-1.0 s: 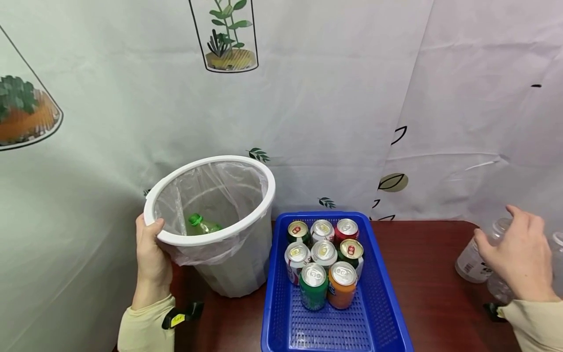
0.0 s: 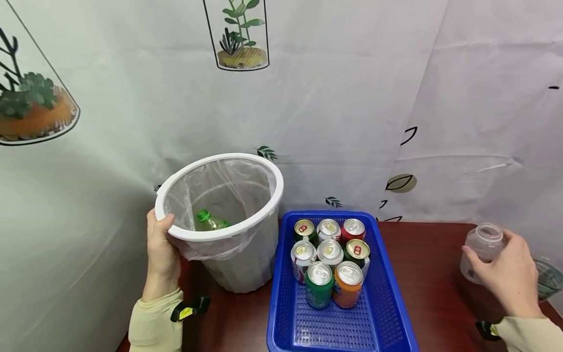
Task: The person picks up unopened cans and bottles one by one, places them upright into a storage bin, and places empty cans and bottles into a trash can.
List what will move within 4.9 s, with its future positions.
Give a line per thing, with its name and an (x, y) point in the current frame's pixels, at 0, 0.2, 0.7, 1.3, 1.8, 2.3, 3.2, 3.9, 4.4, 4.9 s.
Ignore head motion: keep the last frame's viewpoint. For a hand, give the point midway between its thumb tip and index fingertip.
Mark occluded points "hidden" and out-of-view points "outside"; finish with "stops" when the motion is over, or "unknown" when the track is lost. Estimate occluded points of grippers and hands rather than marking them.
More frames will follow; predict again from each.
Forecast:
clear bottle with white label: (480, 252) (478, 252) (449, 228) (395, 178) (348, 160) (306, 153) (235, 185) (225, 196) (226, 201) hidden
right hand: (490, 242) (485, 244) (458, 220) (399, 167) (354, 144) (318, 135) (228, 173) (215, 195) stops

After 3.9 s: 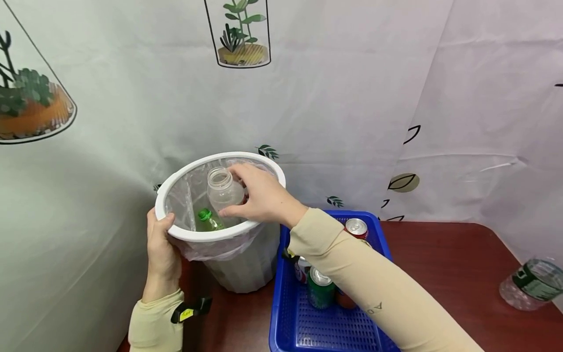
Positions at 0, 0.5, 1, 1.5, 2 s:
right hand: (216, 195) (216, 196) (215, 193) (224, 188) (271, 191)

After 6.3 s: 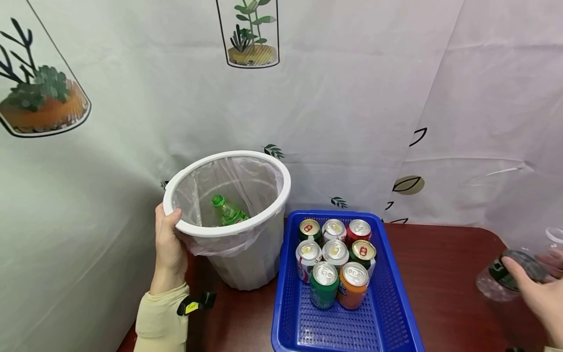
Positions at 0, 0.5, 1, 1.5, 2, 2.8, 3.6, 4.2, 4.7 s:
clear bottle with green label: (517, 269) (463, 223) (408, 183) (355, 151) (281, 163) (252, 189) (241, 183) stops
white trash can with plastic liner: (233, 219) (233, 219) (233, 218) (232, 219) (232, 219) (229, 218) (214, 216) (206, 212) (205, 212)
left hand: (170, 204) (169, 204) (170, 204) (169, 203) (170, 204) (169, 202) (149, 201) (136, 198) unknown
right hand: (547, 251) (472, 211) (414, 172) (362, 141) (283, 151) (244, 185) (281, 188) (358, 203) unknown

